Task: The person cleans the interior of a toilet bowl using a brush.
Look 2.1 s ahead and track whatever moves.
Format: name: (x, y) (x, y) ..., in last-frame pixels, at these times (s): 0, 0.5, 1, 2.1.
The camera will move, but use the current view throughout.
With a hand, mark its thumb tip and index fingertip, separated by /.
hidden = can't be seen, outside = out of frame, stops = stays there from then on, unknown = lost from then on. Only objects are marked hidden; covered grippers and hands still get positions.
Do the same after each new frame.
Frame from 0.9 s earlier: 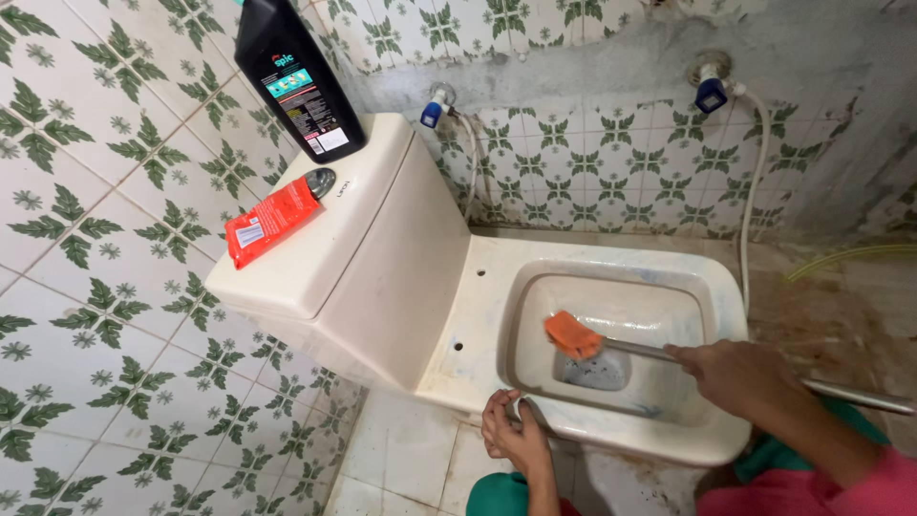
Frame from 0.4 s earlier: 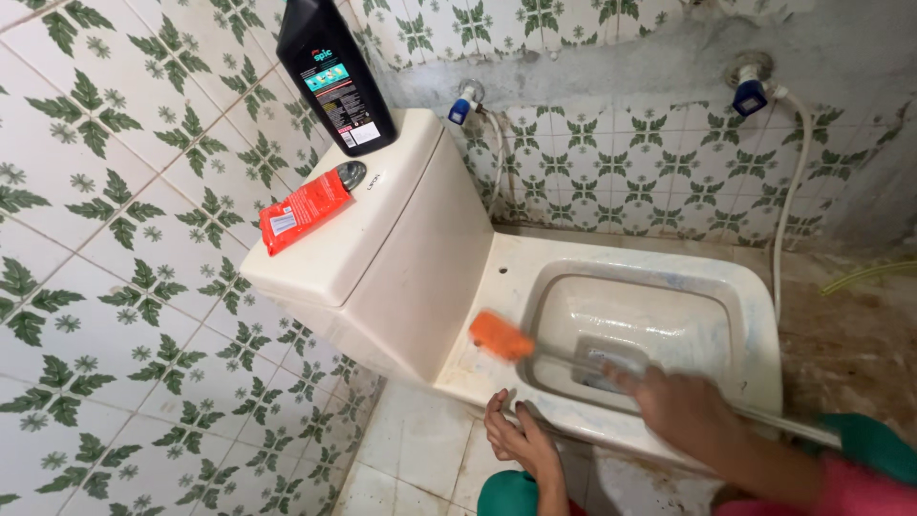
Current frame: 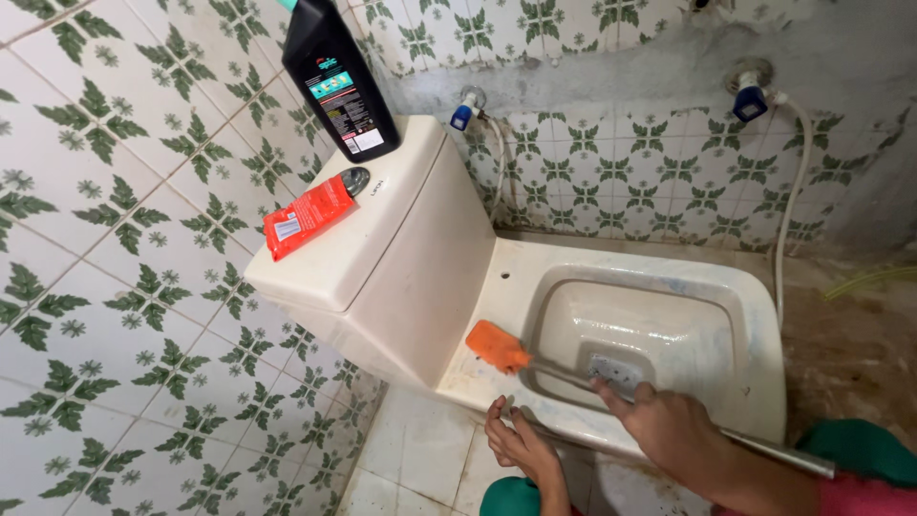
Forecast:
toilet brush with orange head and metal handle: (580, 381) (568, 344) (553, 304) (603, 287)
left hand: (516, 411)/(505, 401) (514, 411)/(504, 399) (516, 410)/(511, 399) (534, 407)/(524, 398)
right hand: (644, 410)/(599, 369) (614, 375)/(582, 340) (578, 337)/(565, 303) (639, 324)/(621, 288)

